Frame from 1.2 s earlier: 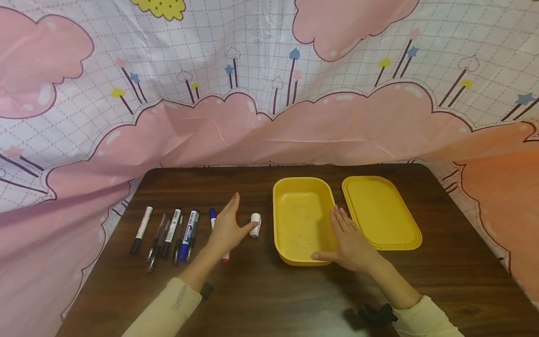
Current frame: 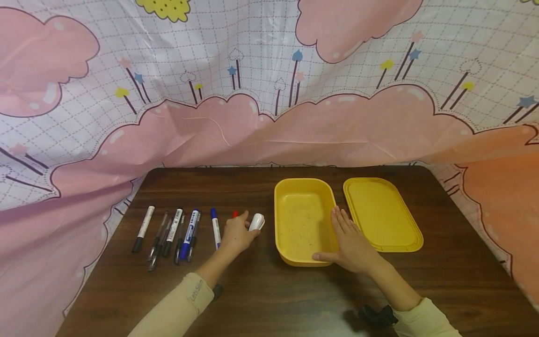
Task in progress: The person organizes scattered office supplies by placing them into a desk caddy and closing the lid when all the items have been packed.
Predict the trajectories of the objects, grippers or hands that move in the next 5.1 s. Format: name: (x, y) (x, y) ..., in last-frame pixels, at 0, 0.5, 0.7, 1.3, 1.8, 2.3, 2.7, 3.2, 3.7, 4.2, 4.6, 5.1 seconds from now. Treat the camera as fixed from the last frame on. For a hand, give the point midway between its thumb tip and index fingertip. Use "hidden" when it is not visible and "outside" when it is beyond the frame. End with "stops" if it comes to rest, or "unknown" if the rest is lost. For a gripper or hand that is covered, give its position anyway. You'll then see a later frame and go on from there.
small white stapler: (256, 224) (254, 220) (257, 210) (276, 197) (295, 195) (311, 212) (316, 225) (315, 227) stops
left hand: (258, 220) (258, 220) (259, 212) (278, 198) (297, 197) (314, 215) (319, 228) (319, 230) (318, 227) (316, 218) (310, 209) (303, 193)

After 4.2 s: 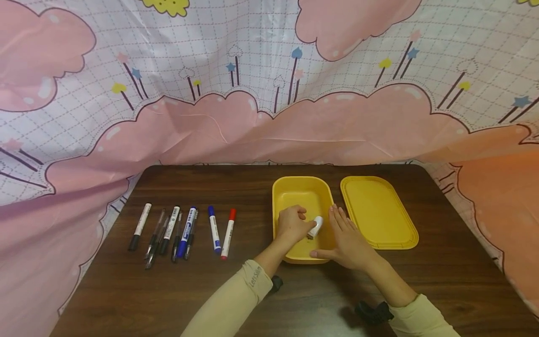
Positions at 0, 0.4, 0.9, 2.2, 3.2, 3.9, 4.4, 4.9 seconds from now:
left hand: (314, 216) (308, 206) (302, 191) (236, 180) (227, 211) (236, 226) (240, 230) (240, 231)

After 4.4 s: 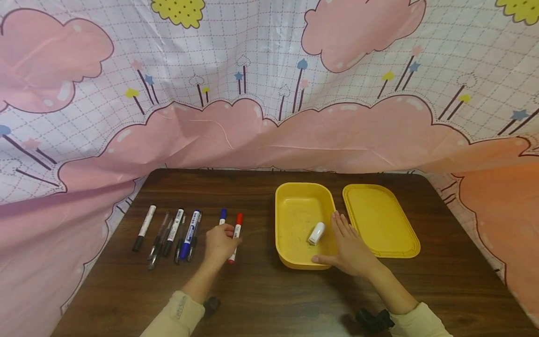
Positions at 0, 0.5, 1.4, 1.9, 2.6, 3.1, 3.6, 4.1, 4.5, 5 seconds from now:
white marker with red cap: (236, 238) (238, 238) (238, 213) (259, 204) (291, 209) (301, 219) (306, 226) (304, 233) stops
left hand: (243, 234) (242, 235) (242, 210) (264, 201) (295, 206) (305, 216) (309, 225) (311, 233) (312, 233) (309, 225)

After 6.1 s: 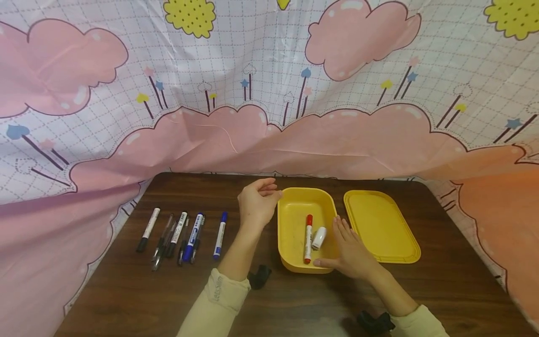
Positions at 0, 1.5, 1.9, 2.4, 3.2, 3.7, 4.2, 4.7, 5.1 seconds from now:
left hand: (283, 185) (225, 183) (218, 193) (216, 207) (222, 222) (224, 231) (225, 234) (224, 237) (222, 229)

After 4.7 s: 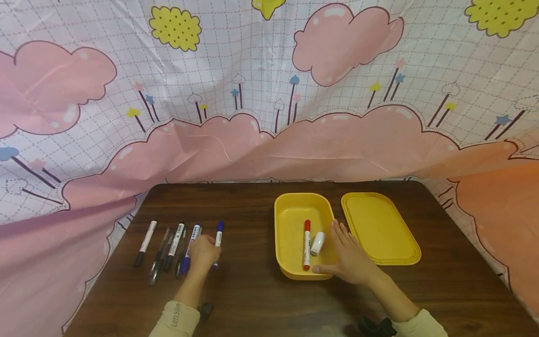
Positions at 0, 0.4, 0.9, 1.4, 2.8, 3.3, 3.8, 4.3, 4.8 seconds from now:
slim white marker with blue cap: (217, 244) (216, 238) (224, 219) (236, 210) (284, 213) (294, 229) (299, 233) (301, 238) (301, 240)
left hand: (221, 245) (219, 237) (229, 219) (241, 209) (288, 212) (298, 228) (303, 236) stops

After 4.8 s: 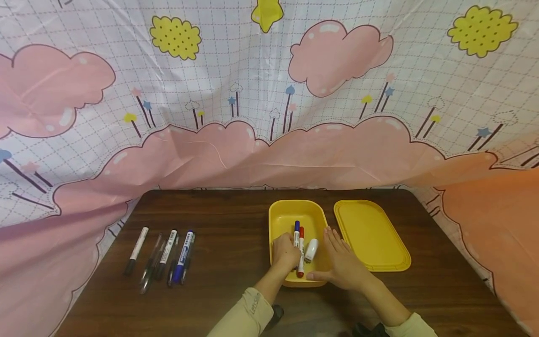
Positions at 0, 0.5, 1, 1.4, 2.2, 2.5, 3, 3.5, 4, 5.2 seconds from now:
left hand: (299, 244) (299, 244) (300, 240) (300, 240) (298, 231) (295, 222) (284, 216) (258, 212) (223, 216) (187, 247)

